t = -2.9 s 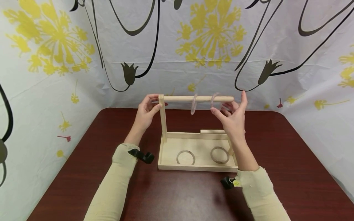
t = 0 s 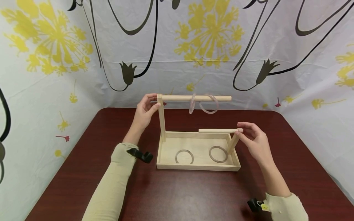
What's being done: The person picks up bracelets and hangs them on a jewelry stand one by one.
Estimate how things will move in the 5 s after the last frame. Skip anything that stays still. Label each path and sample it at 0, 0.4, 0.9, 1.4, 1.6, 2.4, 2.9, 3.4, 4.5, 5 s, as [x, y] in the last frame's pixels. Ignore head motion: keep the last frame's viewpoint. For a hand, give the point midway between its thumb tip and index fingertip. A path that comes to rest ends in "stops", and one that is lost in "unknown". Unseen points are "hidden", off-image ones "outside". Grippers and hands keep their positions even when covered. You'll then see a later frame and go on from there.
gray translucent bangle: [184, 158] [184, 158] [184, 158] [184, 158] [184, 158] [184, 158] [184, 158] [185, 156] [191, 135] [197, 133]
left hand: [162, 100] [162, 100] [163, 105] [168, 121] [176, 128] [188, 146] [188, 157] [189, 157] [194, 136] [200, 133]

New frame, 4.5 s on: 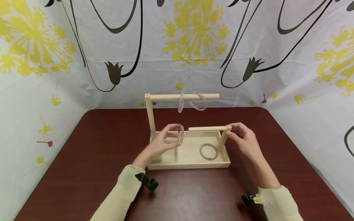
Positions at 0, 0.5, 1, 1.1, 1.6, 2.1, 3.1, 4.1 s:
gray translucent bangle: [181, 134] [187, 132] [193, 131] [195, 131] [204, 132] [206, 130] [210, 134] [210, 134]
left hand: [184, 135] [190, 132] [196, 130] [198, 130] [207, 130] [208, 130] [210, 134] [208, 140]

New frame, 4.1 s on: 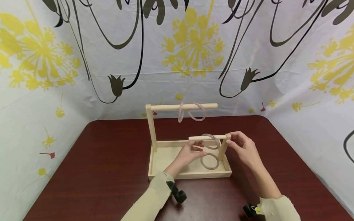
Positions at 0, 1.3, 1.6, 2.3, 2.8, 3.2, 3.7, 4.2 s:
gray translucent bangle: [210, 161] [210, 162] [208, 162] [189, 151] [180, 139] [183, 137] [191, 140] [194, 141]
left hand: [209, 148] [213, 162] [212, 162] [192, 151] [180, 141] [181, 139] [190, 142] [194, 143]

